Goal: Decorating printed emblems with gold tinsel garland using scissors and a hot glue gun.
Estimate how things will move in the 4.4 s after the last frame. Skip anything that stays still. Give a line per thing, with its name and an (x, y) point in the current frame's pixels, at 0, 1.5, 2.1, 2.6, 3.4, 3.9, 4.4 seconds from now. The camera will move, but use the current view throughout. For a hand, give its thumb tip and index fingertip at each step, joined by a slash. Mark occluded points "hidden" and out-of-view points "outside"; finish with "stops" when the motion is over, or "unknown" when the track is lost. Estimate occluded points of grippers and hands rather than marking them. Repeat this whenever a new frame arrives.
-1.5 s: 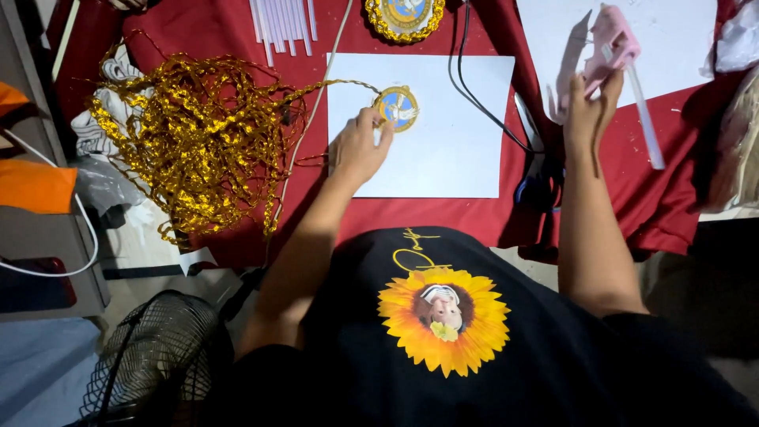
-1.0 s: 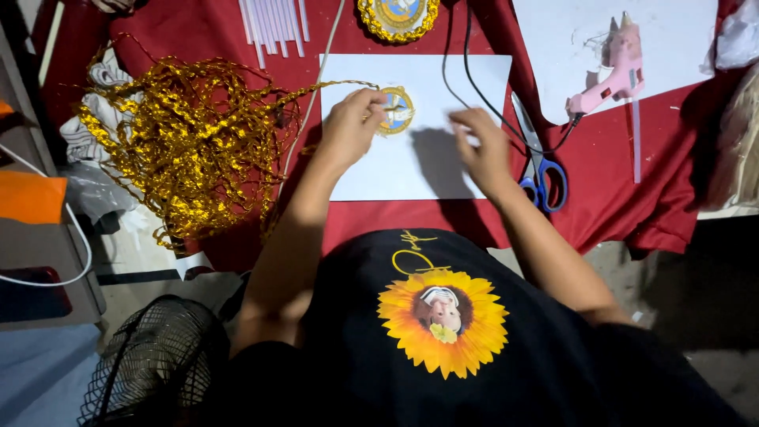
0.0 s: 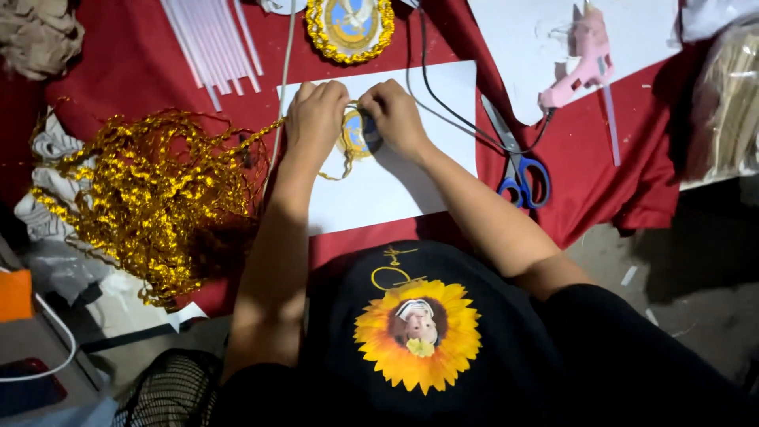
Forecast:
gold tinsel garland strand: (275, 125) (267, 129) (266, 130) (266, 132) (264, 135) stops
right hand: (368, 100)/(369, 100) (367, 100)/(371, 99) (378, 103)/(379, 99) (377, 130)/(358, 104) (373, 132)/(359, 100) (389, 100)/(392, 103) (410, 94)/(406, 99)

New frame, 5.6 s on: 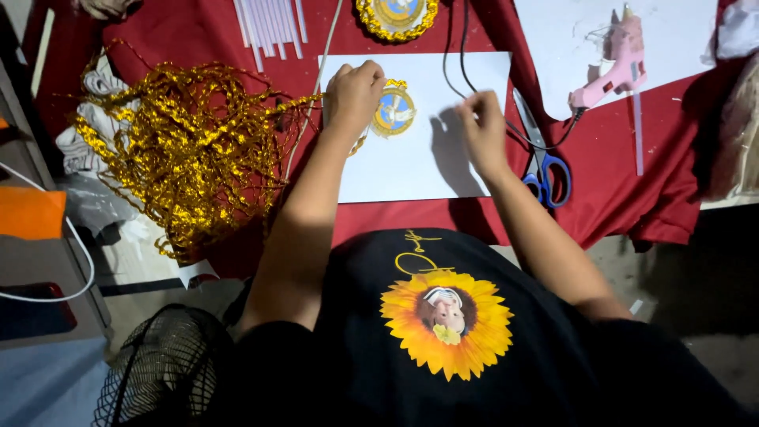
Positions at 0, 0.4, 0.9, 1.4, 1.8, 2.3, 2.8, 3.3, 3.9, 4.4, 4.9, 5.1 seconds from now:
pink hot glue gun: (621, 65) (621, 65) (621, 65) (630, 71) (637, 52) (648, 49) (643, 50) (657, 52) (662, 59) (655, 58) (648, 57) (647, 57)
round blue printed emblem: (393, 110) (399, 106) (402, 108) (415, 107) (413, 113) (421, 99) stops
gold tinsel garland strand: (308, 101) (347, 99) (380, 98) (441, 77) stops
white paper sheet with glue drips: (611, 38) (611, 38) (611, 38) (611, 38) (590, 36) (604, 15) (645, 38) stops
left hand: (384, 80)/(376, 75) (387, 99)/(385, 79) (389, 115)/(391, 95) (409, 124)/(410, 109) (428, 141)/(431, 126) (566, 119)/(573, 87) (564, 123)/(580, 81) (566, 124)/(579, 82) (564, 125)/(579, 85) (561, 126)/(576, 86) stops
right hand: (464, 101)/(467, 104) (527, 145)/(524, 148) (551, 146)/(549, 152) (606, 86)/(608, 99) (589, 83)/(603, 84) (583, 95)/(609, 73) (670, 121)/(659, 93) (700, 115)/(688, 109) (685, 112)/(674, 117) (684, 109)/(675, 112) (677, 108)/(674, 104) (676, 106)/(672, 104)

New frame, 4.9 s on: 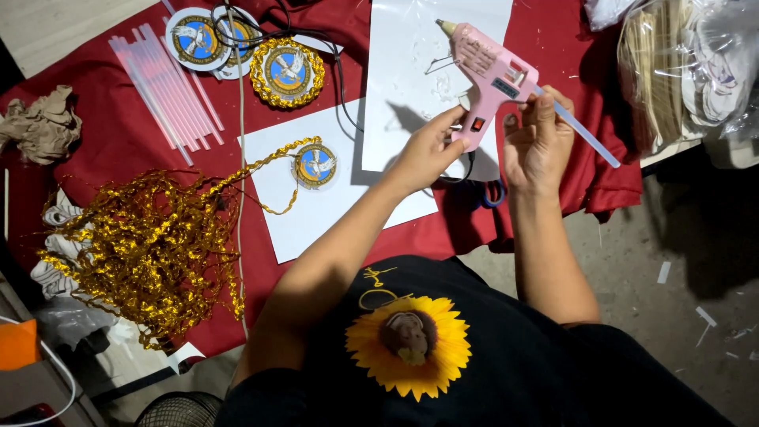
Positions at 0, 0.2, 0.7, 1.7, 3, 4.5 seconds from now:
pink hot glue gun: (491, 71) (490, 71) (491, 68) (502, 74) (543, 77) (371, 121)
gold tinsel garland strand: (266, 160) (266, 160) (266, 160) (266, 160) (266, 160) (219, 187)
white paper sheet with glue drips: (433, 83) (433, 83) (433, 83) (433, 83) (438, 76) (477, 62)
left hand: (468, 142)/(469, 106) (467, 142)/(469, 106) (465, 141)/(470, 107) (469, 146)/(473, 110) (428, 162)/(429, 139) (316, 154)/(299, 145)
right hand: (550, 98)/(550, 94) (549, 97)/(548, 95) (536, 113)/(533, 97) (564, 117)/(571, 112) (519, 111)/(523, 84) (397, 126)/(389, 124)

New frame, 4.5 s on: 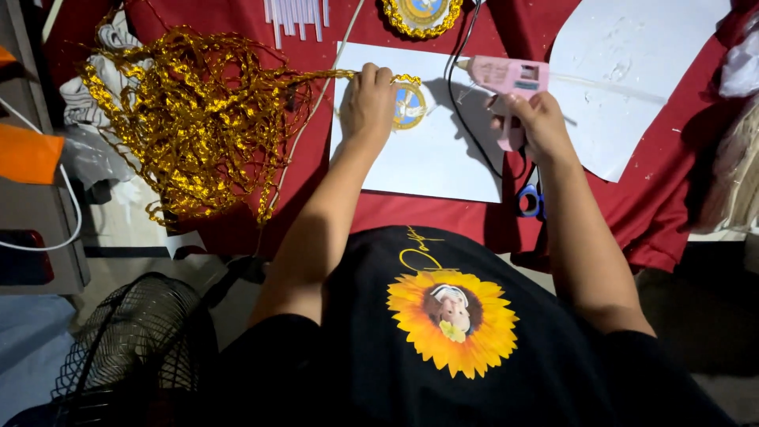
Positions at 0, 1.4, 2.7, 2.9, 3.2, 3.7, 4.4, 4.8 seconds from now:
pink hot glue gun: (510, 81) (533, 85) (460, 59) stops
round blue printed emblem: (404, 106) (391, 125) (393, 102) stops
gold tinsel garland strand: (339, 74) (341, 64) (373, 71) stops
left hand: (400, 88)/(388, 70) (403, 98)/(406, 93) (405, 115)/(410, 100) stops
right hand: (508, 98)/(496, 93) (534, 97)/(520, 85) (458, 75)/(460, 75) (458, 73)/(461, 75) (461, 73)/(465, 74) (459, 73)/(466, 75) stops

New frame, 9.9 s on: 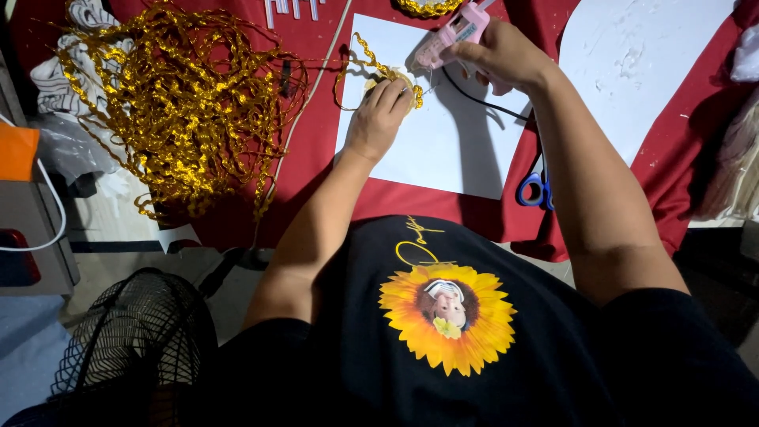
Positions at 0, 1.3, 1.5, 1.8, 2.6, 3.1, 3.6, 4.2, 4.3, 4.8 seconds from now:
right hand: (451, 49)/(456, 54) (456, 55)/(462, 63) (456, 55)/(463, 61) (454, 52)/(460, 58) (445, 43)/(445, 48) (460, 49)/(461, 53) (459, 58)/(461, 66) stops

